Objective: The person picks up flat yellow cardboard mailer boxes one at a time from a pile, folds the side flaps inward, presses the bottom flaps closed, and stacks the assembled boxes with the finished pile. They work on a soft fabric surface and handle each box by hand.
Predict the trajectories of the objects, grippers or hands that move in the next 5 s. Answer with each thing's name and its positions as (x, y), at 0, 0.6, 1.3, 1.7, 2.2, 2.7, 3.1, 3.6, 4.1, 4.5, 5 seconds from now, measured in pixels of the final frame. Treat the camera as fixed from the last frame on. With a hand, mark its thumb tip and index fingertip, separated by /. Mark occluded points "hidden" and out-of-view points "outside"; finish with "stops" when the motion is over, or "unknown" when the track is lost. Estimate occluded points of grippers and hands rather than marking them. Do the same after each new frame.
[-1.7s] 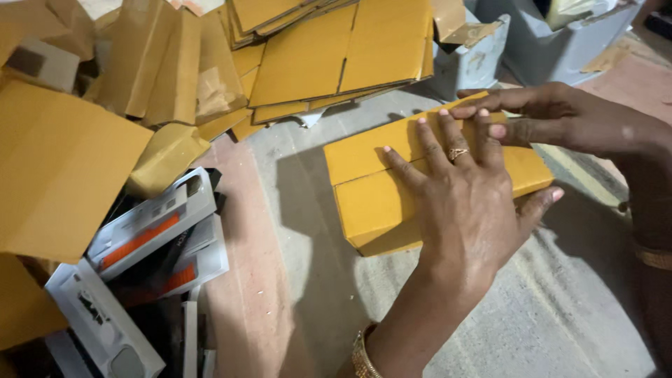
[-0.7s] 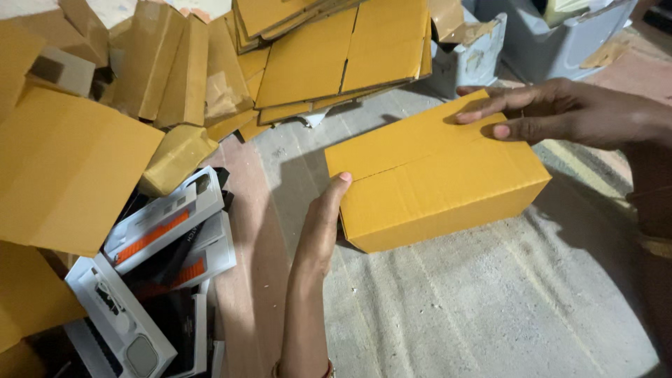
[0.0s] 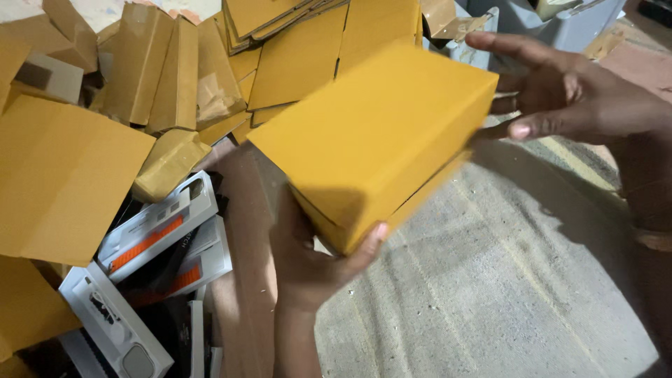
yellow cardboard mailer box: (376, 145) (395, 180) (396, 186) stops
left hand: (375, 228)/(333, 178) (420, 292)/(388, 229) (364, 230)/(365, 223) (364, 235)/(364, 234) (367, 237)/(364, 237) (365, 226)/(304, 208) (373, 228)/(325, 203) (361, 223)/(348, 221) (359, 224)/(352, 230) (362, 225)/(353, 234) (362, 227)/(355, 234)
right hand: (515, 131)/(470, 44) (478, 96)/(438, 124) (451, 119)/(437, 119) (449, 109)/(440, 116) (449, 111)/(446, 111) (442, 130)/(434, 92) (443, 132)/(422, 78) (444, 131)/(418, 107) stops

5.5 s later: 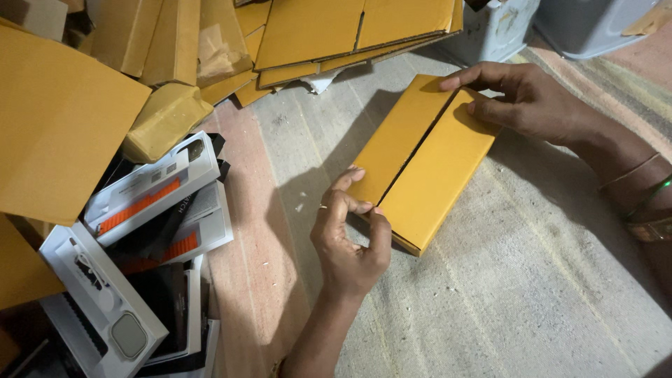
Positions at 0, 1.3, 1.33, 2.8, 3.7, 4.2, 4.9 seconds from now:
yellow cardboard mailer box: (419, 160) (423, 163) (422, 163) (436, 151) (432, 151) (427, 154) (415, 146)
left hand: (372, 209)/(366, 213) (380, 203)/(341, 180) (381, 204)/(344, 179) (382, 195)/(372, 172) (373, 179)/(323, 155) (361, 173)/(323, 148) (511, 169)/(437, 66)
right hand: (471, 105)/(442, 90) (457, 102)/(455, 105) (456, 101)/(456, 106) (488, 91)/(461, 88) (468, 86)/(470, 58) (477, 97)/(464, 70) (467, 91)/(448, 62)

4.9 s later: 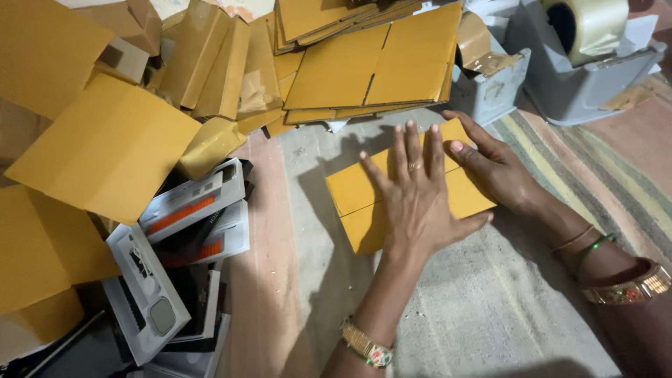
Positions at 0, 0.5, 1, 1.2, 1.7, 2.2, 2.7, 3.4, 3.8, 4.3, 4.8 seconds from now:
yellow cardboard mailer box: (410, 187) (406, 191) (416, 185) (416, 184) (424, 185) (413, 192) (413, 193) (412, 195) (410, 195) (443, 205) (428, 188)
left hand: (490, 216)/(429, 124) (488, 212)/(429, 126) (410, 242)/(351, 164) (414, 241)/(345, 170) (369, 206)/(366, 187) (368, 204)/(368, 191) (364, 207)/(364, 191) (365, 212)/(361, 191) (373, 222)/(359, 192) (408, 235)/(420, 223) (410, 265)/(413, 215)
right hand: (457, 145)/(445, 118) (451, 144)/(437, 121) (443, 145)/(432, 123) (448, 145)/(437, 125) (465, 137)/(455, 117) (392, 225)/(394, 159) (396, 218)/(405, 147) (451, 130)/(446, 123) (452, 130)/(450, 132) (492, 108)/(457, 132) (470, 137)/(456, 126)

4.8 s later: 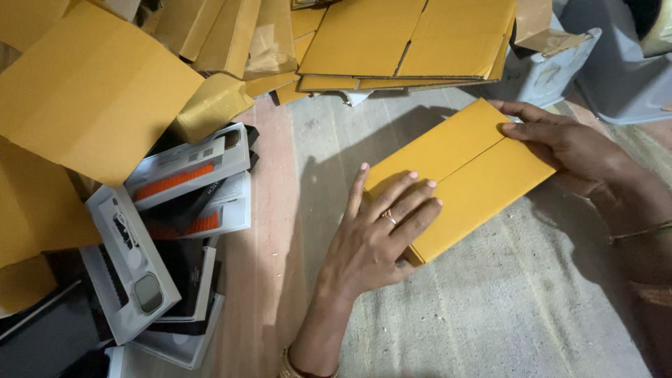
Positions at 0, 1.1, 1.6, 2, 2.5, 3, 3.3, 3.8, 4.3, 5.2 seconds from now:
yellow cardboard mailer box: (454, 178) (430, 176) (437, 172) (443, 174) (426, 173) (433, 175) (431, 177) (421, 178) (436, 175) (433, 178)
left hand: (425, 260)/(436, 207) (526, 184)/(467, 99) (468, 219)/(399, 132) (421, 196)/(345, 142) (385, 192)/(362, 165) (379, 189)/(362, 169) (378, 188)/(363, 171) (376, 187)/(363, 170) (389, 183)/(321, 161) (511, 206)/(467, 106)
right hand: (508, 126)/(490, 113) (492, 123)/(472, 106) (491, 127)/(472, 106) (494, 125)/(474, 104) (492, 133)/(483, 105) (392, 255)/(385, 173) (410, 211)/(411, 141) (449, 154)/(441, 116) (493, 110)/(468, 103) (481, 99)/(458, 102)

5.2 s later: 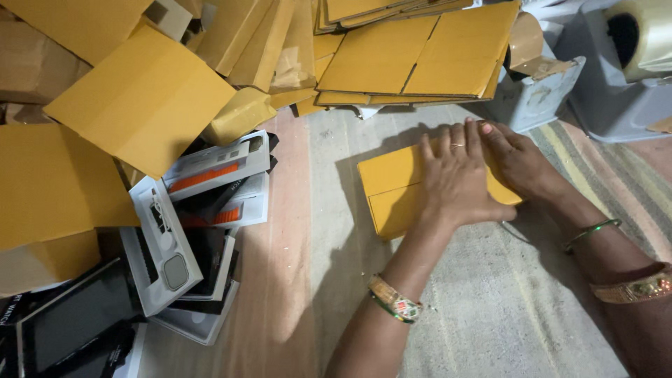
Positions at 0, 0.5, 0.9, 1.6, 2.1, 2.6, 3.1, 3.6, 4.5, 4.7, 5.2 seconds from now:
yellow cardboard mailer box: (436, 187) (445, 179) (443, 180) (459, 181) (455, 182) (448, 186) (435, 191) (444, 189) (416, 231) outside (193, 99)
left hand: (508, 216)/(468, 122) (453, 232)/(390, 146) (397, 171)/(347, 149) (413, 194)/(401, 170) (411, 191)/(401, 167) (400, 198)/(389, 171) (397, 200)/(382, 175) (398, 198)/(386, 171) (334, 181)/(350, 156) outside/(60, 22) (359, 126)/(344, 113)
right hand: (478, 116)/(459, 118) (481, 122)/(463, 129) (487, 121)/(472, 125) (484, 106)/(460, 122) (497, 123)/(500, 123) (411, 225)/(410, 165) (431, 198)/(440, 139) (497, 130)/(483, 119) (485, 139)/(469, 158) (481, 146)/(462, 155) (475, 155)/(460, 157)

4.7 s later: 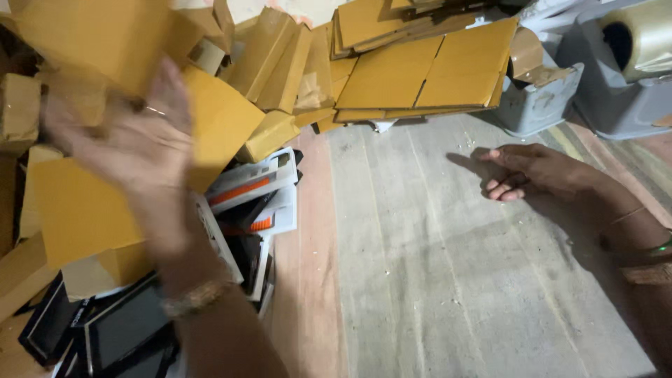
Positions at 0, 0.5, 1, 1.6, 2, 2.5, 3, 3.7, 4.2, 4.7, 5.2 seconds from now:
yellow cardboard mailer box: (105, 42) (233, 124) (321, 181) (321, 181) (321, 181) (329, 178) (396, 208) hidden hidden hidden hidden
left hand: (47, 111)/(130, 69) (376, 139)/(362, 129) (435, 110)/(434, 115) (393, 131)/(388, 135) (427, 147)/(394, 108) (349, 214)/(288, 195) (367, 246)/(335, 205) (296, 116)/(264, 101) (434, 139)/(419, 131) (496, 100)/(460, 69) (485, 107)/(453, 89)
right hand: (492, 151)/(475, 161) (488, 159)/(474, 163) (495, 134)/(478, 142) (509, 130)/(509, 114) (502, 137)/(500, 127) (494, 144)/(490, 131) (495, 140)/(489, 128) (484, 138)/(481, 133) (489, 135)/(482, 125) (483, 133)/(477, 134) (484, 133)/(478, 136)

